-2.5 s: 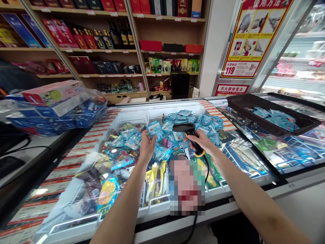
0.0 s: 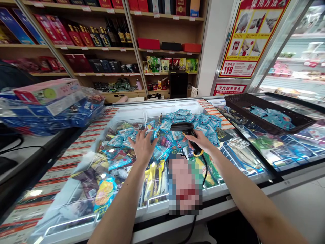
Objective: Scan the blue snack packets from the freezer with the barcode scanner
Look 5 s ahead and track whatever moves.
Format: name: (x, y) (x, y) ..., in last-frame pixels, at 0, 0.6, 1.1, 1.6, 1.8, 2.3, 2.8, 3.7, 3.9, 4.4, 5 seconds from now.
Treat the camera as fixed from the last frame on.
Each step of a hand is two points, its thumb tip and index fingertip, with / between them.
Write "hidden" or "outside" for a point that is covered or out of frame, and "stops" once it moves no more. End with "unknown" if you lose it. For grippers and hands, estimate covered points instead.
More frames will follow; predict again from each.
black barcode scanner: (185, 129) (192, 124) (193, 123) (192, 124) (192, 125) (187, 128) stops
blue snack packet: hidden hidden (169, 138) (166, 132) (166, 129) (164, 129) (164, 129) (164, 129) (163, 129) (139, 131) (134, 138)
left hand: (155, 137)/(153, 131) (158, 135)/(157, 134) (179, 137)/(173, 139) (159, 131)/(157, 130) (160, 131)/(156, 128) (159, 132)/(157, 130) (160, 132)/(157, 130) (160, 132)/(158, 130) (159, 132)/(157, 129) (130, 132)/(124, 129) (148, 136)/(145, 132)
right hand: (187, 136)/(186, 137) (193, 130)/(192, 131) (194, 129)/(192, 130) (193, 130)/(192, 132) (192, 131)/(191, 133) (189, 136)/(188, 137) stops

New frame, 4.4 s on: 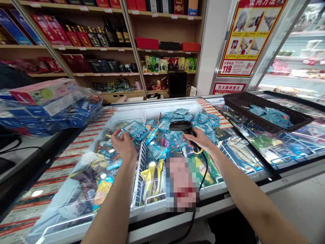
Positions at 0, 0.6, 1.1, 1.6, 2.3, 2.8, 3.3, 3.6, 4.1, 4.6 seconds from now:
blue snack packet: (136, 131) (132, 137) (128, 134) stops
blue snack packet: hidden hidden hidden (166, 138) (166, 130) (159, 126) stops
left hand: (127, 132)/(121, 129) (146, 135)/(143, 132) (155, 134)/(153, 131) (176, 144)/(173, 141) (166, 135)/(163, 132) (163, 133)/(158, 128) stops

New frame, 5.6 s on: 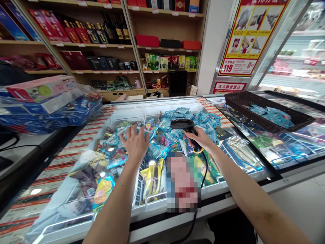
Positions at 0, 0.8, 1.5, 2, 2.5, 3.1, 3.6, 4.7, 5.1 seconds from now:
black barcode scanner: (185, 126) (188, 124) (188, 124) (189, 123) (188, 124) (184, 127) (182, 129) (180, 130) (179, 130)
blue snack packet: hidden hidden hidden (165, 124) (158, 124) (157, 129) stops
left hand: (147, 135)/(144, 128) (141, 136)/(143, 130) (160, 131)/(155, 128) (169, 127)/(161, 124) (159, 129)/(150, 121) (158, 134)/(152, 130) stops
right hand: (187, 134)/(186, 134) (189, 131)/(189, 133) (190, 131)/(188, 132) (190, 130)/(190, 132) (189, 131)/(188, 132) (185, 136)/(184, 135) (183, 138)/(182, 137) (181, 140)/(181, 140) (180, 141)/(180, 140)

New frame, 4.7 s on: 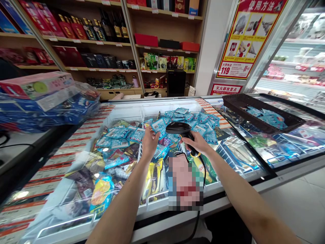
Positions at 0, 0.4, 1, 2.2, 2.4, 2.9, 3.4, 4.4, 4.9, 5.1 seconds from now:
black barcode scanner: (182, 129) (181, 130) (182, 130) (188, 126) (191, 125) (191, 125) (191, 124) (191, 124) (189, 126) (187, 128)
blue snack packet: (160, 127) (159, 127) (158, 127) (137, 133) (135, 134) (135, 139) (135, 145) stops
left hand: (160, 133)/(155, 129) (160, 133)/(155, 129) (159, 132)/(154, 128) (147, 138)/(151, 134) (142, 138)/(146, 133) (149, 135)/(151, 130) (169, 134)/(165, 129) (171, 135)/(164, 126) (166, 132)/(164, 129) (166, 132)/(164, 131)
right hand: (183, 139)/(182, 139) (182, 140)/(182, 140) (183, 139)/(183, 139) (189, 134)/(189, 135) (191, 132)/(191, 134) (192, 132)/(192, 133) (192, 131)/(192, 132) (192, 131)/(191, 133) (190, 133)/(190, 133) (189, 137)/(188, 138)

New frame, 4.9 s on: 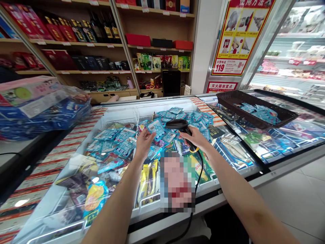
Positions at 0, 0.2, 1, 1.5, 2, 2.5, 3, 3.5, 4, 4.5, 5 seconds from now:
black barcode scanner: (180, 126) (177, 129) (175, 131) (175, 131) (178, 128) stops
blue snack packet: (156, 129) (156, 130) (155, 127) (155, 128) (153, 128) (131, 134) (127, 136) (126, 137) stops
blue snack packet: hidden hidden hidden hidden hidden hidden hidden hidden (157, 136) (156, 132) (151, 130)
left hand: (157, 133)/(155, 131) (157, 134)/(155, 133) (156, 132)/(150, 134) (156, 132)/(150, 134) (152, 131)/(146, 130) (132, 133)/(132, 132) (142, 137)/(143, 133) (139, 137)/(142, 132) (165, 138)/(159, 132) (157, 136)/(149, 128) (154, 134)/(144, 129)
right hand: (181, 134)/(181, 134) (179, 138)/(180, 138) (177, 140)/(178, 141) (176, 141)/(178, 142) (179, 137)/(179, 137) (181, 133)/(180, 133) stops

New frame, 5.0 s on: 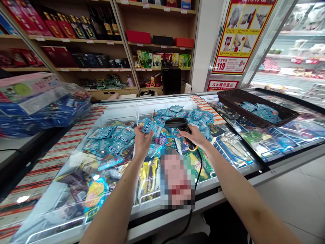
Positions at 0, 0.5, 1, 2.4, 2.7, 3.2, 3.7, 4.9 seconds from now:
black barcode scanner: (179, 124) (178, 126) (177, 127) (176, 128) (176, 128) (178, 126) (180, 125) (185, 121)
blue snack packet: (151, 128) (149, 127) (148, 127) (149, 127) (149, 127) (147, 126) (131, 131) (126, 134)
left hand: (154, 132)/(144, 127) (149, 130)/(140, 125) (150, 130)/(140, 125) (150, 129)/(140, 125) (150, 129)/(140, 125) (148, 129)/(139, 123) (133, 132)/(119, 123) (136, 136)/(139, 130)

